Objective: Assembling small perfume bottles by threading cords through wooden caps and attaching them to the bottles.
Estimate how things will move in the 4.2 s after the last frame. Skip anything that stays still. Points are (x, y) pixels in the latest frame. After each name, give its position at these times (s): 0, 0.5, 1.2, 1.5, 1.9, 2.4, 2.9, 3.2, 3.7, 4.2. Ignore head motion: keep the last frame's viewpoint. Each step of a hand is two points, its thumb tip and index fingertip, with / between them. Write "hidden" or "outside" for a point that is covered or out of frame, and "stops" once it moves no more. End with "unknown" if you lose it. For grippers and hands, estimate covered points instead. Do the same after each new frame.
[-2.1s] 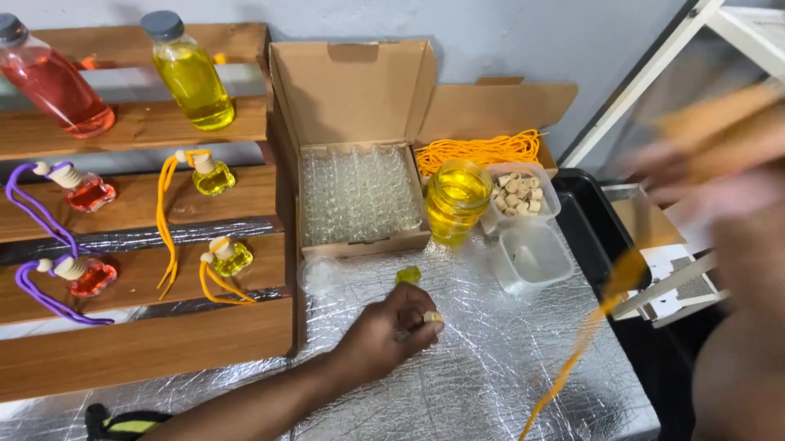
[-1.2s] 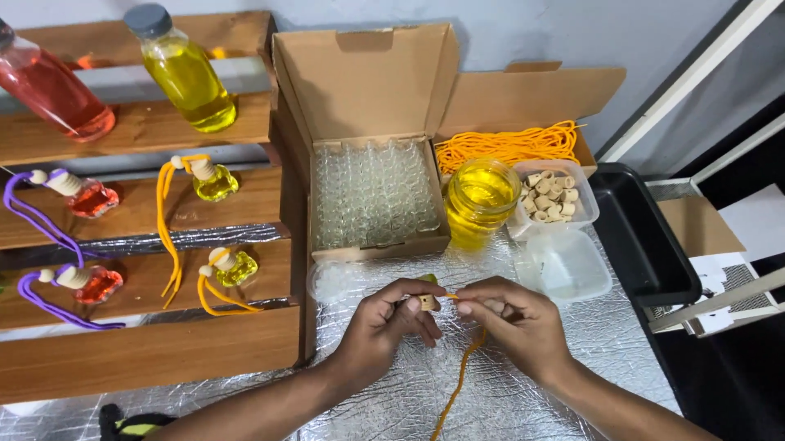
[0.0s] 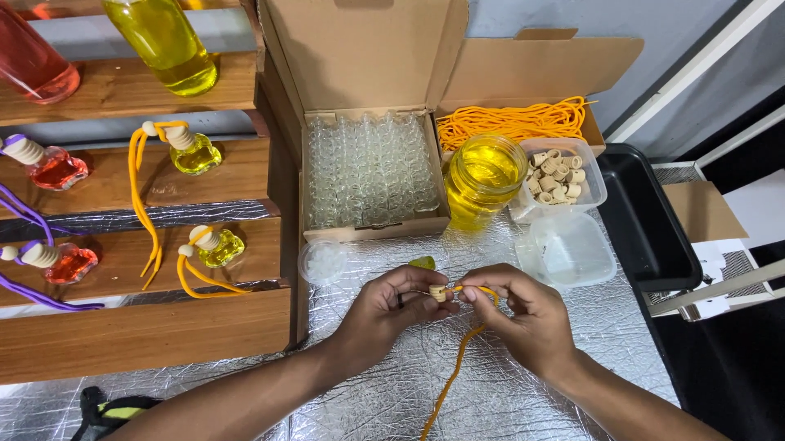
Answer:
small wooden bottle cap: (438, 293) (438, 291) (437, 290) (435, 295) (439, 301) (442, 309) (442, 306) (439, 297) stops
orange cord: (457, 364) (460, 362) (460, 363) (460, 362) (465, 369) (471, 380) (475, 379) (465, 370) stops
left hand: (434, 303)/(446, 284) (436, 303)/(446, 284) (439, 305)/(442, 281) (446, 311)/(441, 290) (449, 321)/(439, 293) (452, 328)/(437, 310) (451, 325)/(439, 308) (447, 317)/(433, 293) (427, 298)/(435, 284) (428, 297)/(435, 293)
right hand: (470, 301)/(466, 283) (468, 303)/(468, 284) (467, 301)/(466, 282) (462, 307)/(460, 288) (454, 304)/(445, 287) (446, 311)/(437, 301) (453, 297)/(441, 291) (459, 298)/(456, 277) (460, 309)/(458, 288) (459, 314)/(456, 292)

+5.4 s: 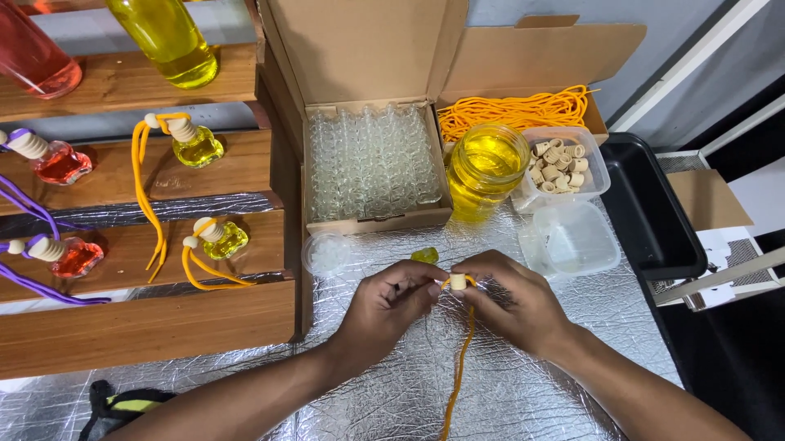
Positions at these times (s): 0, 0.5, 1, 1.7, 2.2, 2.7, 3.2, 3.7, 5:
small wooden bottle cap: (457, 282) (467, 272) (474, 270) (477, 270) (460, 288) (483, 261) (459, 284) (471, 273) (449, 307)
orange cord: (462, 355) (475, 352) (487, 350) (485, 350) (490, 356) (491, 340) (489, 344) (480, 329) (437, 345)
left hand: (437, 292)/(449, 281) (439, 307)/(458, 271) (439, 331)/(464, 267) (447, 341)/(464, 268) (449, 304)/(453, 290) (437, 309)/(450, 312) (447, 302)/(450, 284) (442, 339)/(462, 271) (445, 300)/(437, 290)
right hand: (461, 298)/(455, 270) (469, 286)/(465, 261) (474, 285)/(474, 257) (475, 287)/(476, 258) (461, 301)/(456, 279) (481, 275)/(482, 252) (463, 297)/(459, 272) (473, 287)/(471, 261) (448, 329)/(443, 290)

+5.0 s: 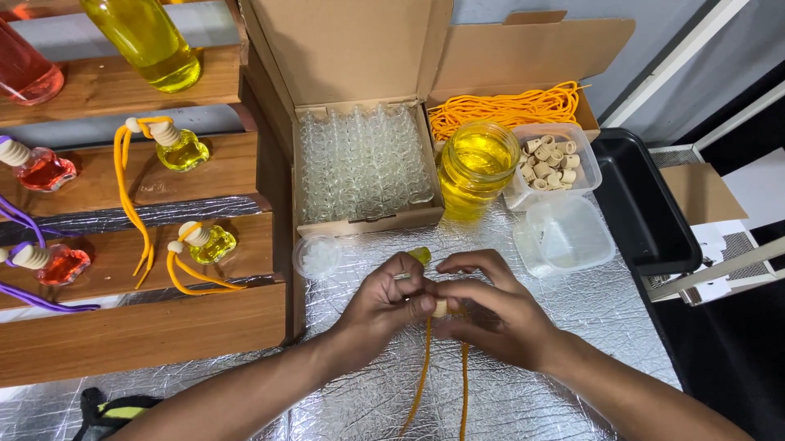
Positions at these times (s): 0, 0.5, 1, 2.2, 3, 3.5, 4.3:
small wooden bottle cap: (440, 306) (449, 307) (458, 278) (456, 276) (448, 286) (457, 281) (440, 318)
orange cord: (428, 345) (439, 362) (442, 345) (466, 340) (468, 348) (465, 343) (452, 355)
left hand: (435, 299)/(427, 290) (445, 326)/(432, 312) (445, 325)/(447, 307) (427, 291)/(442, 274) (440, 306)/(442, 285) (440, 308)/(450, 275) (427, 296)/(431, 297)
right hand: (440, 329)/(434, 290) (453, 313)/(443, 301) (463, 285)/(448, 267) (464, 283)/(459, 264) (455, 291)/(450, 274) (463, 285)/(458, 269) (448, 322)/(443, 307)

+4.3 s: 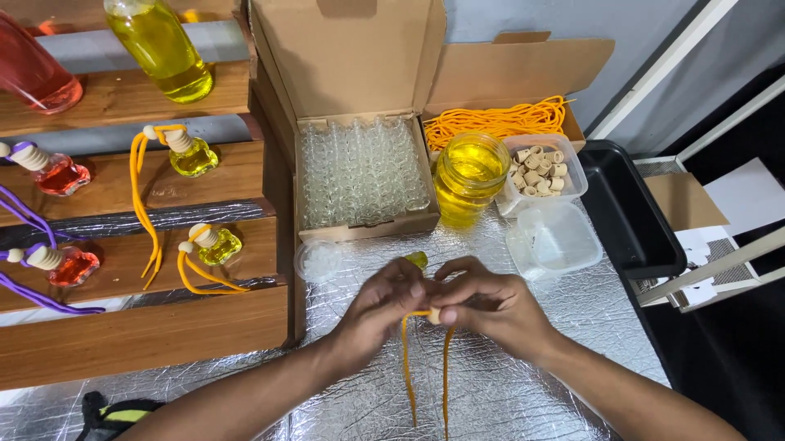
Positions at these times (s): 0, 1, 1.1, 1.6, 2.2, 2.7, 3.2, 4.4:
small wooden bottle cap: (435, 315) (453, 282) (458, 280) (464, 273) (467, 270) (446, 295) (449, 287) (441, 306)
orange cord: (446, 349) (433, 343) (436, 345) (462, 331) (461, 341) (458, 346) (459, 342) (444, 352)
left hand: (422, 293)/(427, 294) (441, 317)/(430, 311) (444, 328)/(433, 318) (460, 367)/(474, 358) (457, 387)/(472, 369) (436, 301)/(436, 285) (434, 298)/(442, 283) (436, 313)/(438, 295)
right hand: (443, 319)/(438, 304) (460, 288)/(457, 271) (465, 286)/(462, 269) (468, 277)/(466, 267) (472, 272)/(469, 261) (452, 297)/(444, 286) (455, 289)/(450, 275) (445, 305)/(441, 296)

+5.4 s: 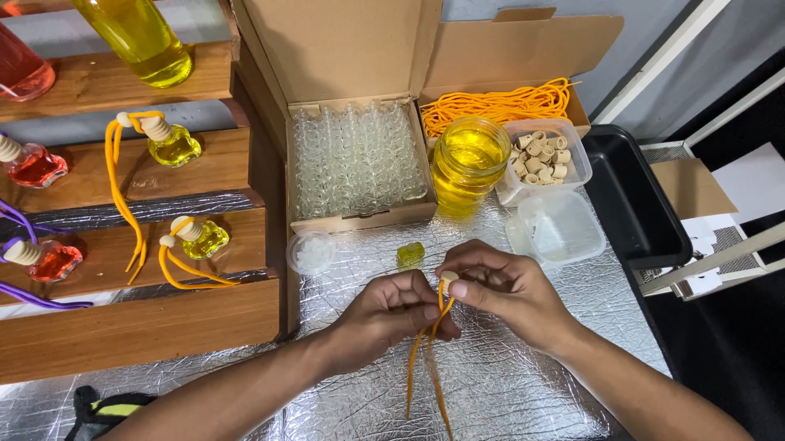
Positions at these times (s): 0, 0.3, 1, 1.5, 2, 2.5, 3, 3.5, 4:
small wooden bottle cap: (449, 282) (454, 277) (492, 248) (474, 254) (459, 267) (452, 272) (441, 281) (445, 276) (440, 315)
orange cord: (430, 341) (430, 347) (457, 336) (465, 347) (466, 351) (470, 340) (470, 346) (472, 341) (462, 355)
left hand: (438, 314)/(440, 312) (449, 329)/(453, 326) (459, 361)/(463, 356) (462, 428)/(441, 426) outside (459, 358)/(441, 378) (437, 296)/(441, 285) (429, 296)/(440, 272) (434, 314)/(436, 303)
right hand: (453, 288)/(440, 274) (456, 287)/(449, 271) (502, 255)/(486, 236) (481, 260)/(471, 250) (463, 270)/(453, 265) (457, 276)/(449, 273) (445, 285)/(435, 281) (451, 280)/(441, 276) (445, 317)/(431, 306)

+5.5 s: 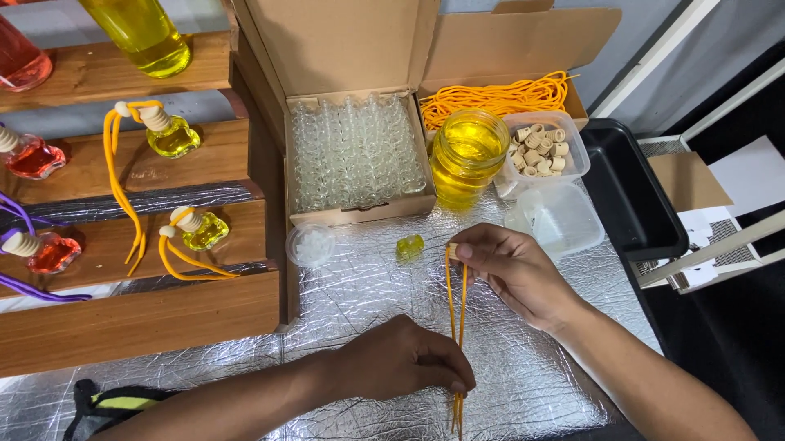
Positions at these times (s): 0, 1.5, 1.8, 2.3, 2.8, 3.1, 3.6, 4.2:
small wooden bottle cap: (454, 250) (454, 250) (454, 250) (443, 257) (436, 266) (439, 264) (435, 278) (448, 263)
orange cord: (459, 333) (459, 334) (459, 334) (460, 330) (457, 336) (459, 336) (449, 339) (431, 334)
left hand: (461, 387)/(471, 385) (456, 416)/(467, 413) (456, 417)/(465, 414) (425, 294)/(427, 299) (429, 276)/(433, 257) (431, 277)/(438, 257) (429, 273)/(422, 265) (446, 312)/(447, 294)
right hand: (461, 256)/(451, 245) (459, 258)/(451, 243) (458, 255)/(450, 243) (449, 263)/(440, 249) (439, 265)/(429, 256) (443, 262)/(432, 253) (438, 280)/(420, 269) (461, 265)/(439, 249)

